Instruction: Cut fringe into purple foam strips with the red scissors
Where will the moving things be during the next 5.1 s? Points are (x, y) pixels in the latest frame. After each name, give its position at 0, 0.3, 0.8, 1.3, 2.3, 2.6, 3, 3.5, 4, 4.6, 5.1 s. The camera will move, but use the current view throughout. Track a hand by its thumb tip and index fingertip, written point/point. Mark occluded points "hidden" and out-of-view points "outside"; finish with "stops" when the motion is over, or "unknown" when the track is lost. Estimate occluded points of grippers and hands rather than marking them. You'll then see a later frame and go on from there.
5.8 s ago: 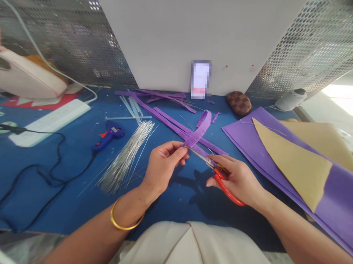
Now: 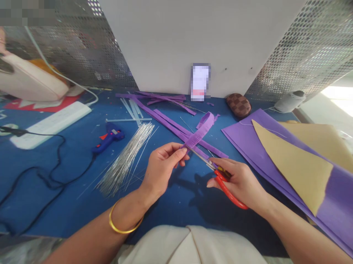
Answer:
red-handled scissors: (218, 175) (217, 173) (217, 175) (218, 175) (218, 174) (217, 175) (217, 175) (217, 174) (216, 172) (217, 159) (215, 157)
purple foam strip: (201, 131) (201, 131) (202, 131) (202, 131) (202, 131) (202, 131) (202, 131) (201, 130) (201, 130) (200, 122) (200, 126)
left hand: (188, 149)/(187, 152) (188, 149)/(187, 152) (189, 150)/(189, 152) (188, 150)/(188, 152) (188, 150)/(188, 152) (188, 150)/(188, 152) (189, 150)/(189, 152) (189, 150)/(188, 153) (189, 149)/(188, 152) (191, 137)/(190, 137) (192, 142)/(190, 141)
right hand: (206, 183)/(206, 164) (205, 183)/(206, 160) (205, 183)/(206, 161) (206, 183)/(206, 164) (206, 183)/(206, 161) (205, 184)/(206, 161) (205, 184)/(205, 162) (206, 184)/(206, 165) (205, 182)/(205, 163) (205, 163)/(207, 151) (203, 164)/(206, 149)

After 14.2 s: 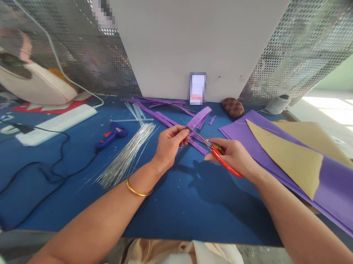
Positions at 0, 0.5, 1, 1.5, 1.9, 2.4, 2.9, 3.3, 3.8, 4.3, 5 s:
right hand: (203, 158)/(204, 145) (204, 159)/(204, 145) (205, 158)/(205, 147) (206, 159)/(206, 150) (206, 157)/(205, 147) (203, 158)/(204, 142) (203, 158)/(204, 142) (204, 158)/(205, 146) (204, 158)/(206, 148) (205, 159)/(207, 149) (206, 159)/(208, 153)

